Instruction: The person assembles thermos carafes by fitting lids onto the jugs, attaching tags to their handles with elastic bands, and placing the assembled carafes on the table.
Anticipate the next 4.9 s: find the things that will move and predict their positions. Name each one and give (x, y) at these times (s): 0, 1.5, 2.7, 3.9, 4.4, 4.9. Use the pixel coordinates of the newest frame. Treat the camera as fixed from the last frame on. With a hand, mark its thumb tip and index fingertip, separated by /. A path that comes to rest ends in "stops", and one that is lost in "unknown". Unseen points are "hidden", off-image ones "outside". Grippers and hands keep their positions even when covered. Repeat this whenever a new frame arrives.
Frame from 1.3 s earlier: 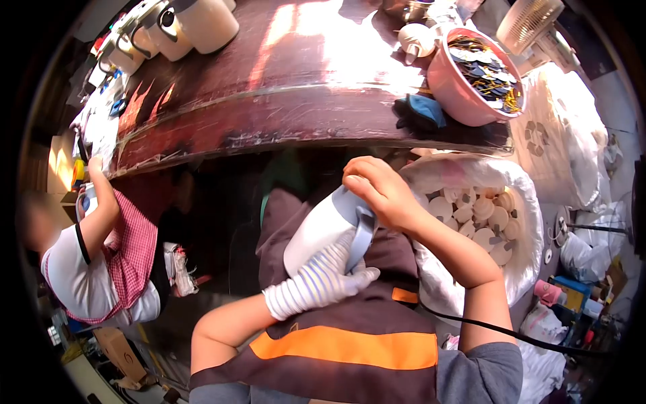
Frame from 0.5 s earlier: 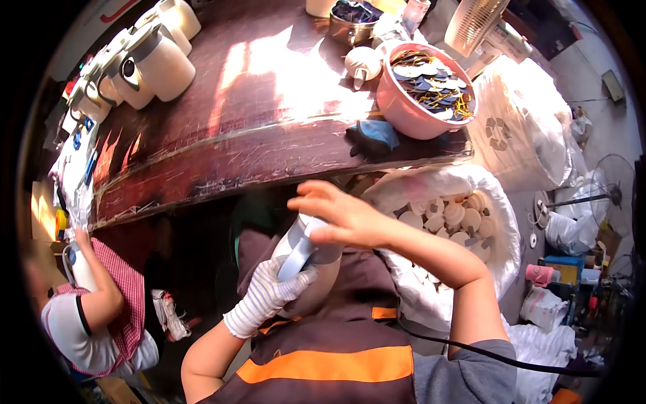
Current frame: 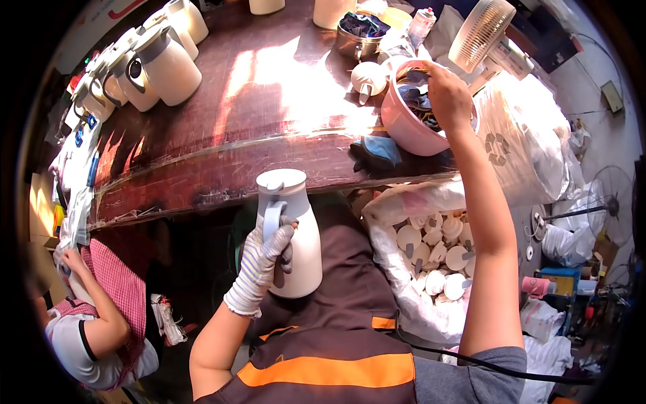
white carafe with grey handle: (290, 240) (291, 239) (285, 245) (113, 138) stops
white round carafe lid: (282, 181) (271, 185) (259, 197) (82, 115) stops
round tag with yellow elastic: hidden (315, 213) (297, 208) hidden hidden hidden
white carafe with grey handle: hidden (270, 60) (270, 60) (264, 60) (282, 294) (303, 261)
left hand: (290, 226)/(290, 223) (272, 230)/(272, 218) (288, 245)/(283, 223) (111, 183)/(97, 185) (263, 256)/(272, 232) (282, 255)/(284, 236)
right hand: (432, 79)/(425, 63) (325, 215)/(330, 210) (291, 210)/(307, 202) (253, 41)/(259, 14) (341, 271)/(335, 259) (430, 223)/(440, 217)

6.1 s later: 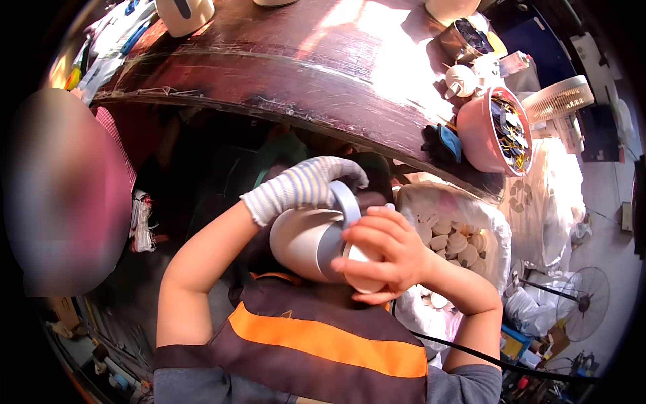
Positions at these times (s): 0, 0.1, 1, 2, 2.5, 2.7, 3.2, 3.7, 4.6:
white carafe with grey handle: (313, 243) (313, 246) (304, 253) (354, 167) (341, 180) (337, 179) (339, 179) (333, 177) (287, 210)
white round carafe lid: (365, 263) (361, 271) (359, 265) (388, 108) (364, 117) (361, 117) (357, 108) (351, 111) (292, 135)
round tag with yellow elastic: hidden hidden hidden (534, 133) (364, 171) (337, 164) (324, 137) (364, 177) (327, 196)
left hand: (346, 210)/(363, 183) (355, 215)/(372, 193) (334, 194)/(338, 189) (372, 179)/(373, 169) (336, 161)/(335, 159) (336, 162)/(331, 159) (311, 136)/(306, 130) (357, 184)/(352, 156) (283, 169)/(275, 150)
right hand: (358, 290)/(340, 261) (359, 299)/(337, 280) (352, 325)/(326, 277) (538, 123)/(540, 121) (359, 181)/(359, 180) (362, 181)/(357, 173) (389, 169)/(376, 143) (343, 181)/(355, 174) (330, 217)/(339, 214)

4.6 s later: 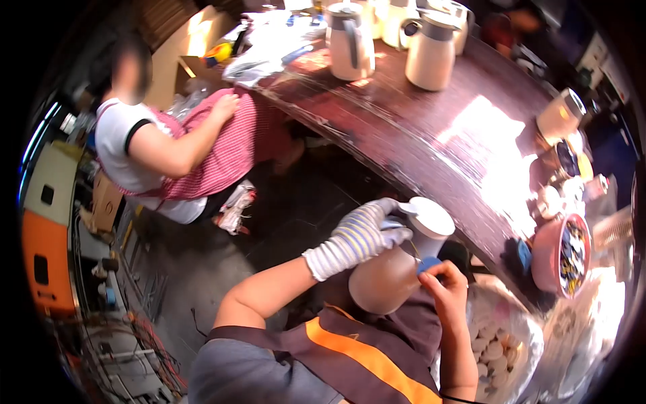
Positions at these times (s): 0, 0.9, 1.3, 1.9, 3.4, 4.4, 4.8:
white carafe with grey handle: (396, 265) (393, 273) (383, 148) (375, 84) (366, 62) stops
white round carafe lid: (431, 216) (433, 229) (384, 81) (373, 40) (363, 22) stops
left hand: (412, 235)/(409, 219) (404, 245)/(403, 228) (359, 119)/(345, 106) (367, 63)/(354, 58) unknown
right hand: (425, 283)/(430, 284) (427, 294)/(431, 283) (436, 293)/(438, 295) (427, 295)/(429, 298) unknown

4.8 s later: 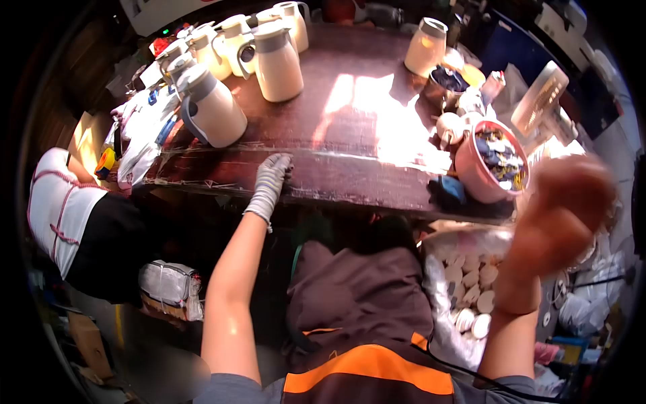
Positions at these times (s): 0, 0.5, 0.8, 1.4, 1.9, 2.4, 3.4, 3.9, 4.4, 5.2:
white carafe with grey handle: hidden hidden hidden (330, 13) (330, 13) (360, 77) (329, 309) (325, 305) (331, 296) (335, 288)
left hand: (290, 157)/(292, 158) outside outside outside (282, 172)/(280, 157) (297, 174)/(292, 168) (322, 267)/(327, 247) (346, 268)/(343, 263) (354, 264)/(354, 254) (356, 260)/(353, 253)
right hand: (505, 179)/(517, 163) (587, 252)/(600, 245) (588, 244)/(599, 234) (601, 238)/(613, 228) (504, 171)/(520, 137) (364, 54)/(367, 35) (401, 263)/(400, 242) (428, 264)/(428, 260) (450, 266)/(458, 263) (426, 271)/(437, 261)

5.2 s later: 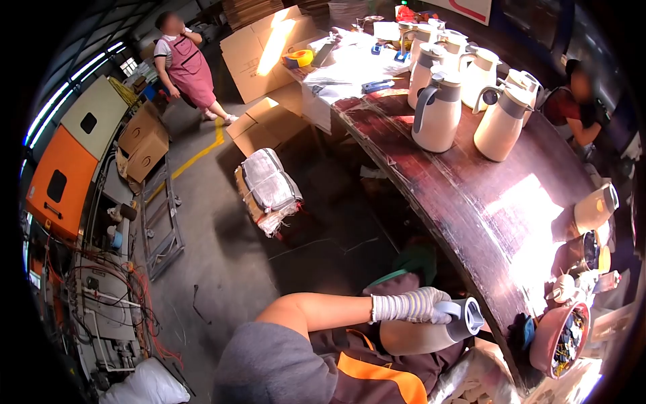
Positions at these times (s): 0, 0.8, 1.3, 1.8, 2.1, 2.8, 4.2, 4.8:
white carafe with grey handle: (428, 329) (435, 335) (411, 344) (419, 346) (411, 338) (417, 343) (473, 321) (473, 321)
white round carafe lid: hidden (471, 348) (440, 366) (460, 349) (460, 341) (466, 343) (498, 288) (497, 288)
left hand: (449, 322)/(450, 316) (439, 359)/(445, 347) (429, 327)/(450, 323) (425, 334)/(446, 325) (434, 342)/(451, 333) (436, 337)/(446, 322) (475, 321)/(475, 319) (478, 321)/(476, 320)
right hand: (455, 369)/(465, 370) (448, 358)/(483, 332) (422, 377)/(442, 349) (434, 359)/(466, 328) (448, 348)/(461, 325) (459, 342)/(470, 322) (569, 347)/(570, 345) (587, 327)/(590, 324)

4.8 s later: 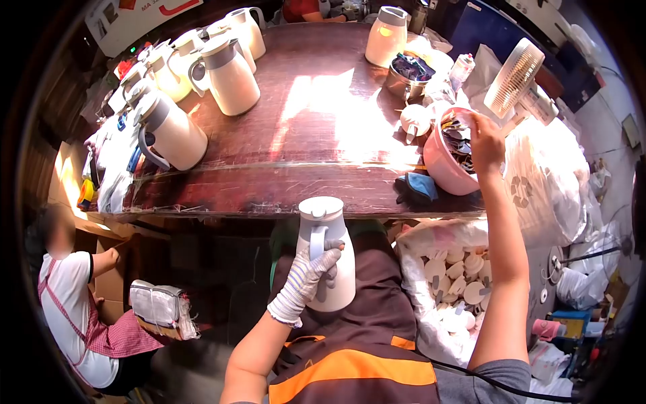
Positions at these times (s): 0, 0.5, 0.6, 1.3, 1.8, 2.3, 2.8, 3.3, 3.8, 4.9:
white carafe with grey handle: (325, 259) (324, 258) (324, 258) (322, 258) (320, 261) (308, 298) (301, 310) (295, 314) (252, 257) (99, 238)
white round carafe lid: (321, 207) (318, 208) (321, 208) (313, 209) (311, 214) (307, 252) (301, 275) (294, 283) (217, 215) (88, 209)
round tag with yellow elastic: (459, 123) (341, 241) (337, 255) (291, 245) (348, 242) (314, 284) (356, 286) hidden hidden hidden
left hand: (337, 249)/(340, 246) (313, 251)/(316, 244) (317, 257)/(316, 248) (290, 251)/(287, 246) (317, 264)/(301, 238) (293, 279)/(285, 261) (295, 297)/(280, 274) (290, 299)/(275, 279) (197, 266)/(192, 240) (234, 181)/(231, 180)
right hand: (473, 121)/(473, 115) (353, 238)/(353, 240) (336, 253)/(336, 254) (340, 270)/(327, 257) (335, 243)/(347, 239) (340, 291)/(332, 286) (354, 294)/(349, 291) (347, 309)/(343, 307) (365, 279)/(361, 269) (339, 178)/(340, 169)

